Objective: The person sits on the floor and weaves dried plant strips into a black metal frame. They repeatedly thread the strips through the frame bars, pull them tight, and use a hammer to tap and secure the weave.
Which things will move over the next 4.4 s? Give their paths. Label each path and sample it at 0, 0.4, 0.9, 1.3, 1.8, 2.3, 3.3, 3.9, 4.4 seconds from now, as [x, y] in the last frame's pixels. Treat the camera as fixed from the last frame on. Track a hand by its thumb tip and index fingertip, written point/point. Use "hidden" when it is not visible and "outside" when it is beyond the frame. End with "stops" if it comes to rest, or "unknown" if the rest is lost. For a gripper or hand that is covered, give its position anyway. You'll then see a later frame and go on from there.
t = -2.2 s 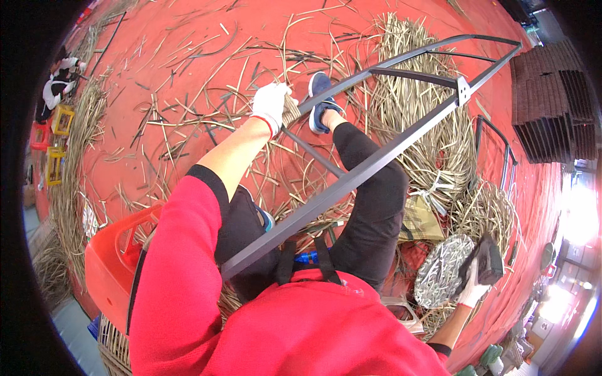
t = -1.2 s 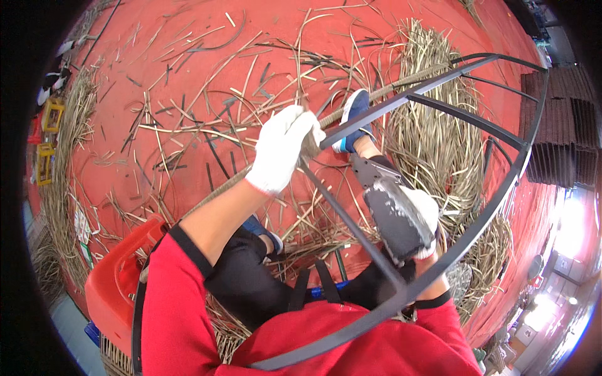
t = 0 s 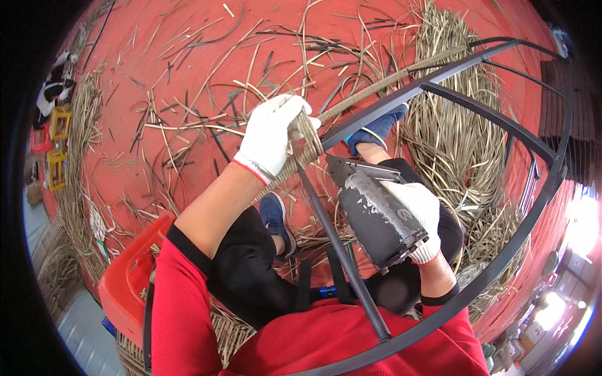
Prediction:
black metal frame: [367, 120] [359, 124] [355, 129] [359, 127] [360, 128] [358, 128] [362, 126] [364, 129] [367, 130]
black pneumatic staple gun: [376, 211] [378, 208] [377, 207] [375, 211] [378, 210] [386, 201] [384, 194] [411, 195] [406, 211]
tan wicker wrapping strips: [307, 139] [315, 138] [315, 142] [325, 148] [320, 149] [323, 147] [326, 143] [326, 146] [319, 166]
left hand: [297, 99]/[304, 109] [314, 101]/[318, 112] [318, 108]/[320, 123] [331, 116]/[327, 133] [329, 105]/[330, 123] [331, 103]/[333, 121] [330, 98]/[334, 114] [328, 95]/[332, 109] [326, 134]/[329, 151]
right hand: [379, 217]/[381, 185] [381, 222]/[382, 187] [378, 225]/[381, 189] [376, 223]/[378, 190] [378, 222]/[381, 192] [385, 210]/[388, 186] [385, 206]/[382, 185] [423, 203]/[407, 192] [398, 220]/[405, 191]

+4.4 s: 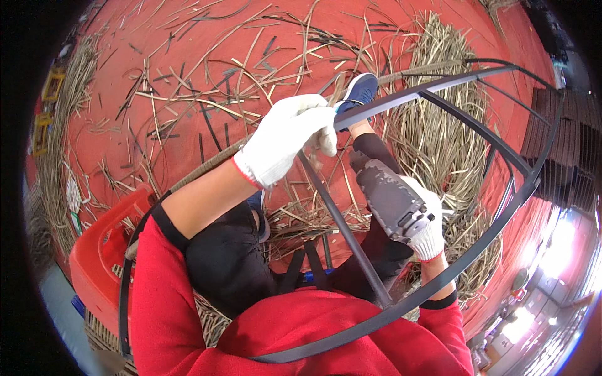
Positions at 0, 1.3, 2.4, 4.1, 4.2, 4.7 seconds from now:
black metal frame: [367, 111] [363, 125] [367, 139] [358, 167] stops
black pneumatic staple gun: [390, 197] [436, 259] [455, 304] [269, 141] stops
tan wicker wrapping strips: [317, 139] [315, 139] [326, 149] [330, 163] stops
left hand: [329, 110]/[329, 125] [325, 108]/[320, 119] [329, 119]/[328, 130] [324, 122]/[324, 131] stops
right hand: [382, 205]/[391, 179] [429, 240]/[438, 218] [448, 290]/[463, 270] [353, 168]/[356, 153] [352, 168]/[354, 152] [353, 163]/[357, 156]

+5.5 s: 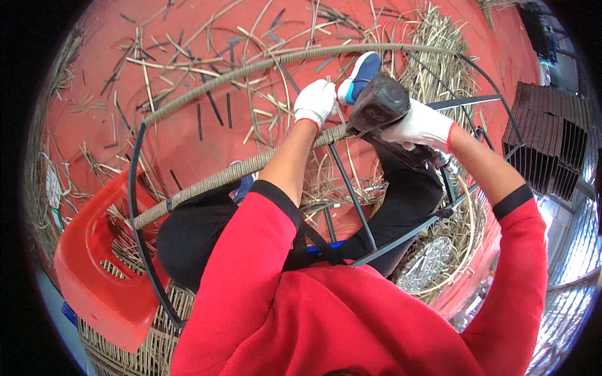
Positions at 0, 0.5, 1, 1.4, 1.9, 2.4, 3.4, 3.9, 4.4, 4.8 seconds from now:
black metal frame: [367, 132] [376, 125] [369, 108] [384, 124] [385, 136] [385, 136] [374, 127] [369, 124] stops
black pneumatic staple gun: [381, 108] [509, 244] [440, 267] [430, 274] stops
metal scissors: hidden hidden [484, 272] [484, 272] [484, 272] [409, 202] [362, 134] [362, 126] [364, 128] [367, 129]
tan wicker wrapping strips: [339, 124] [335, 138] [340, 139] [340, 139] [340, 139] [340, 139] [346, 133] [342, 129] [338, 130] [329, 127]
left hand: [331, 88]/[330, 94] [325, 144]/[318, 127] [268, 146]/[261, 116] [285, 160]/[270, 135] [312, 177]/[309, 162] [405, 270]/[416, 236] [350, 147]/[350, 131] [338, 123]/[342, 125] [326, 124]/[332, 127] [312, 117]/[320, 120]
right hand: [384, 136]/[383, 128] [489, 246]/[497, 233] [431, 268]/[434, 272] [414, 259]/[432, 261] [406, 255]/[418, 251] [423, 271]/[431, 245] [386, 140]/[382, 123] [380, 122]/[369, 115] stops

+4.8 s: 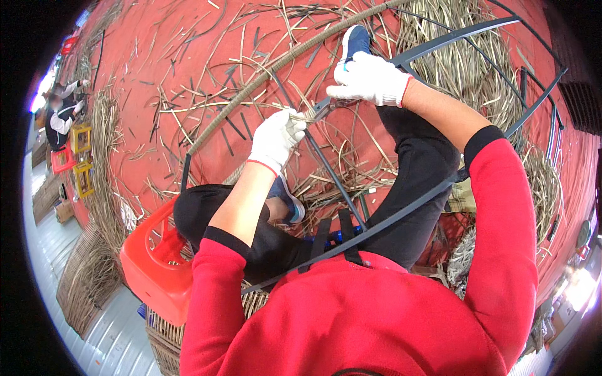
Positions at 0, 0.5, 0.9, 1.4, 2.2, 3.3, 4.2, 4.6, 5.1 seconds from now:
black metal frame: [340, 97] [340, 97] [341, 98] [339, 100] [353, 83] [331, 74] [334, 94] [349, 78] [351, 71]
metal scissors: [329, 104] [345, 93] [332, 98] [325, 99] [541, 166] [547, 292] stops
tan wicker wrapping strips: [307, 116] [309, 116] [309, 114] [306, 116] hidden [266, 236] stops
left hand: [282, 113]/[293, 112] [286, 94]/[285, 89] [304, 94]/[311, 96] [299, 97]/[306, 98] [319, 123]/[310, 105] [307, 238]/[295, 231] [281, 289]/[287, 290] [300, 234]/[295, 234] [304, 240]/[300, 241]
right hand: [350, 89]/[331, 90] [373, 94]/[349, 78] [367, 93]/[339, 79] [358, 92]/[329, 87] [525, 166]/[540, 152] [495, 248]/[508, 252] [474, 130]/[467, 115] [487, 118]/[475, 109] [489, 122]/[477, 111]

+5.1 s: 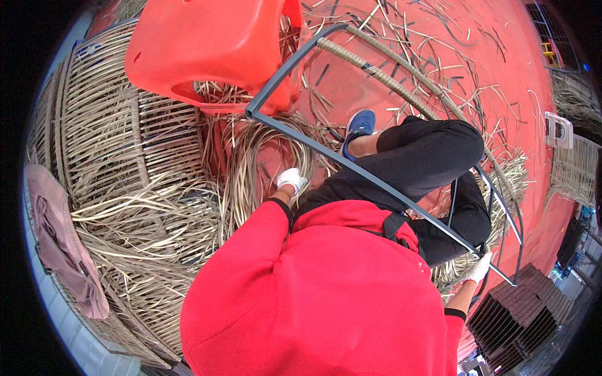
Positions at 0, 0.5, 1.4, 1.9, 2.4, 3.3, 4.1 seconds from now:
black metal frame: [456, 155] [457, 148] [482, 175] stops
bunch of long tan wicker strips: [293, 162] [284, 158] [349, 204] [440, 197] [541, 223] [479, 181] [464, 229]
left hand: [306, 180]/[297, 175] [288, 171]/[285, 172] [431, 140]/[450, 142] unknown
right hand: [490, 250]/[486, 242] [487, 248]/[485, 240] [517, 234]/[522, 204] [521, 234]/[513, 232] [494, 288]/[490, 284] [465, 232]/[453, 231] [475, 216]/[469, 211]

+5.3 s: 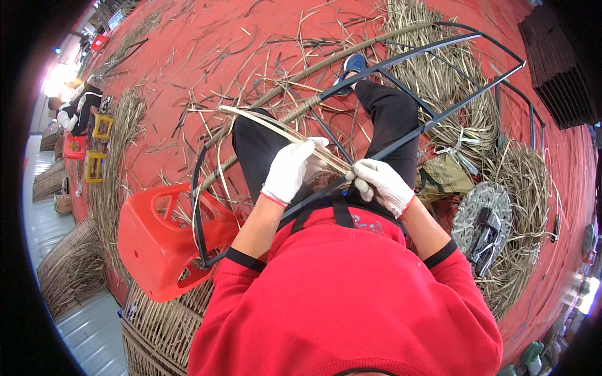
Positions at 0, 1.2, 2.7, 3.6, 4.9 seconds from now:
bunch of long tan wicker strips: [306, 143] [265, 128] [363, 39] [336, 78] [250, 104]
left hand: [308, 143]/[322, 142] [304, 144]/[320, 147] [241, 68]/[242, 70] [309, 90]/[307, 100] [251, 98]/[250, 103]
right hand: [355, 166]/[349, 178] [349, 182]/[348, 186] [416, 80]/[411, 91] [345, 107]/[348, 107] [355, 177]/[348, 164]

